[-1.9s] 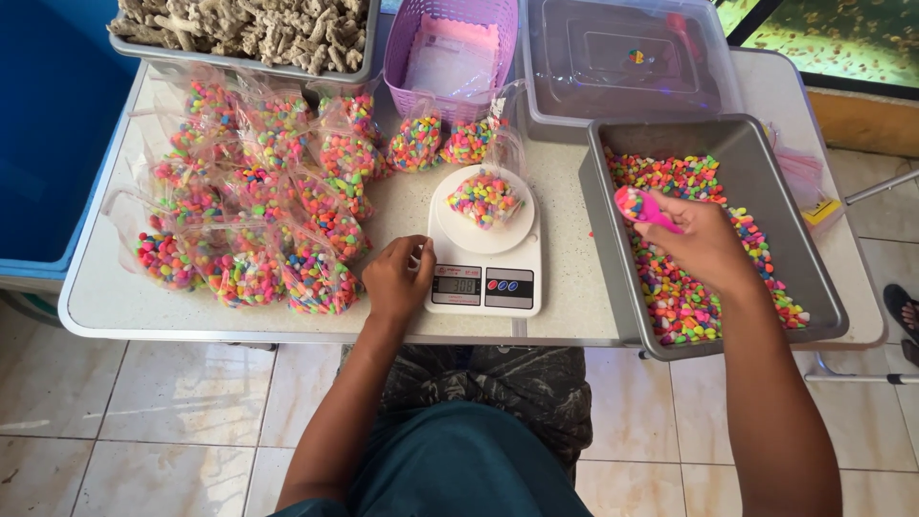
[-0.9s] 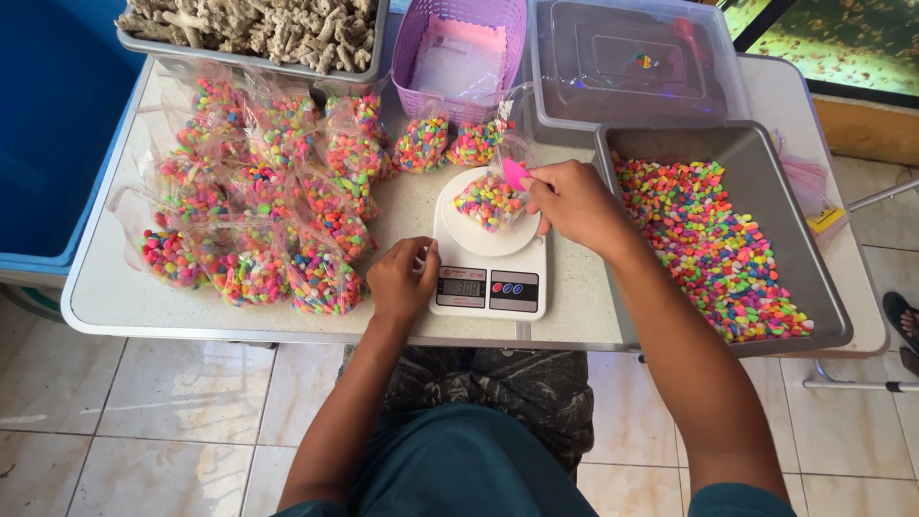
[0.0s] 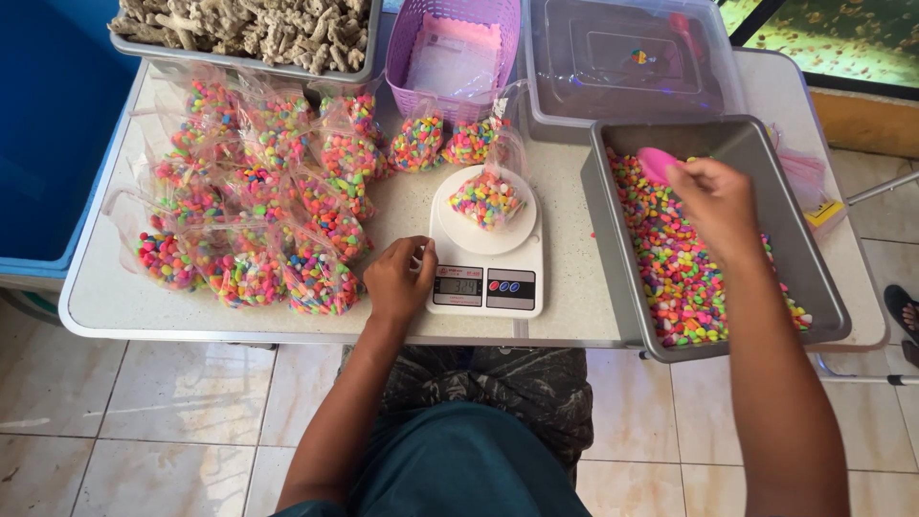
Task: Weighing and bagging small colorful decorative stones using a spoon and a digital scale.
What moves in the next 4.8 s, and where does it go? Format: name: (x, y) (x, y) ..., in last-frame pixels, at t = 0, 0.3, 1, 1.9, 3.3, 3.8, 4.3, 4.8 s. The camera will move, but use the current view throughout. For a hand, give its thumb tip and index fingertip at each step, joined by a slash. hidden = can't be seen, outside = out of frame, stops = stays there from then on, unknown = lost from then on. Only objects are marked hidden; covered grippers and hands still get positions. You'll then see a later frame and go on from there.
pink plastic spoon: (662, 167) (725, 219) (698, 230) (656, 225) (527, 194) (511, 175) (613, 160) (669, 222)
right hand: (667, 173)/(667, 181) (722, 225)/(741, 213) (694, 230)/(692, 228) (671, 233)/(663, 217) (534, 216)/(528, 180) (526, 194)/(516, 176) (638, 158)/(625, 160) (682, 229)/(670, 213)

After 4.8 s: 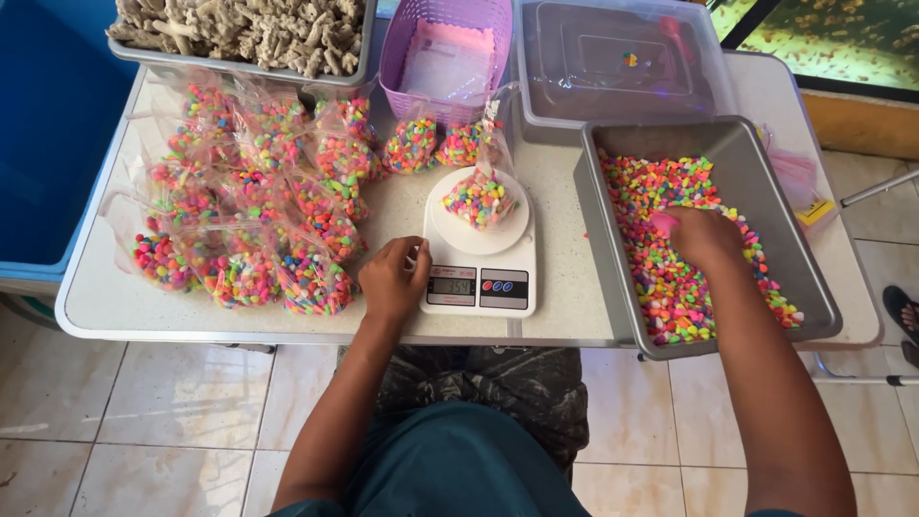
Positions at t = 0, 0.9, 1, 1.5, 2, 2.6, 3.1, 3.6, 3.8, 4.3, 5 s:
pink plastic spoon: (663, 221) (648, 235) (649, 234) (659, 230) (656, 221) (553, 212) (501, 174) (511, 170) (578, 147) (620, 185) (642, 211)
right hand: (676, 228)/(664, 212) (658, 240)/(645, 231) (656, 242)/(645, 234) (660, 231)/(651, 218) (651, 239)/(657, 200) (563, 230)/(553, 199) (511, 187)/(501, 184) (529, 171)/(515, 166) (595, 162)/(581, 159) (629, 207)/(622, 192) (653, 219)/(641, 206)

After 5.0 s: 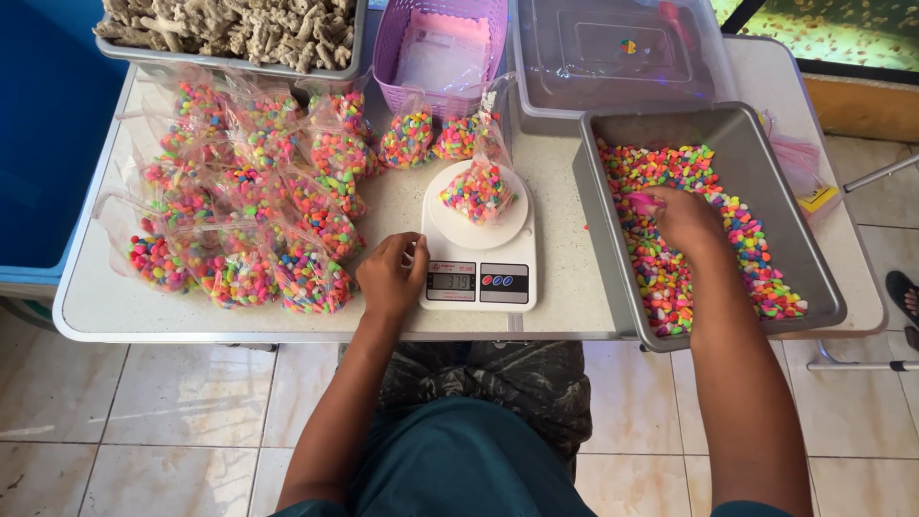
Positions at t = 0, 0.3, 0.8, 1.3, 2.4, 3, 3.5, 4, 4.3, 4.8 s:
pink plastic spoon: (643, 203) (648, 218) (654, 211) (662, 189) (522, 173) (509, 163) (651, 184) (638, 193) (644, 191) (650, 195)
right hand: (655, 210)/(642, 197) (655, 215)/(642, 210) (664, 217)/(654, 210) (658, 202)/(666, 177) (530, 189)/(525, 160) (535, 181)/(519, 172) (665, 198)/(663, 187) (645, 210)/(642, 207) (653, 199)/(653, 195) (657, 190)/(663, 189)

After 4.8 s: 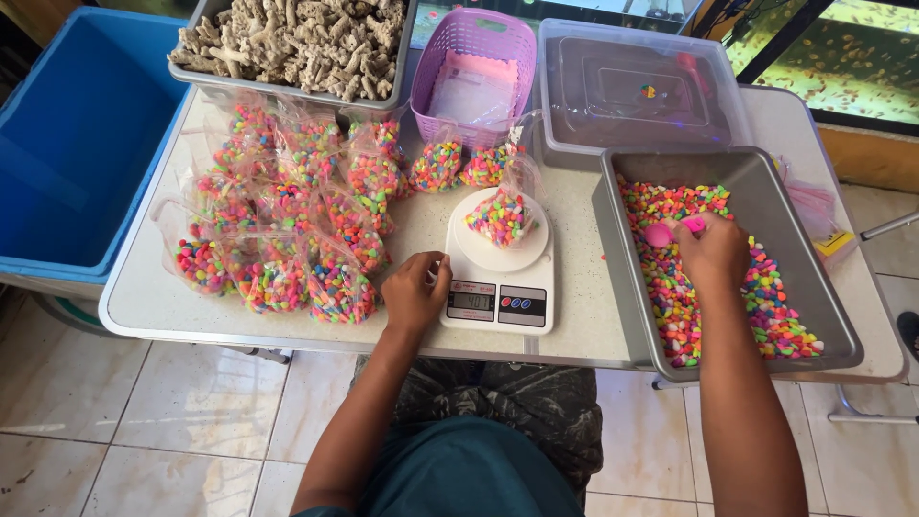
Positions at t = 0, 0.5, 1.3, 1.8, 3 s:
left hand: (446, 260)/(443, 258) (446, 261)/(443, 258) (446, 261)/(443, 260) (443, 260)/(440, 259) (515, 244)/(507, 165)
right hand: (676, 227)/(682, 227) (669, 232)/(683, 237) (670, 228)/(687, 240) (667, 223)/(684, 238) (517, 230)/(514, 210)

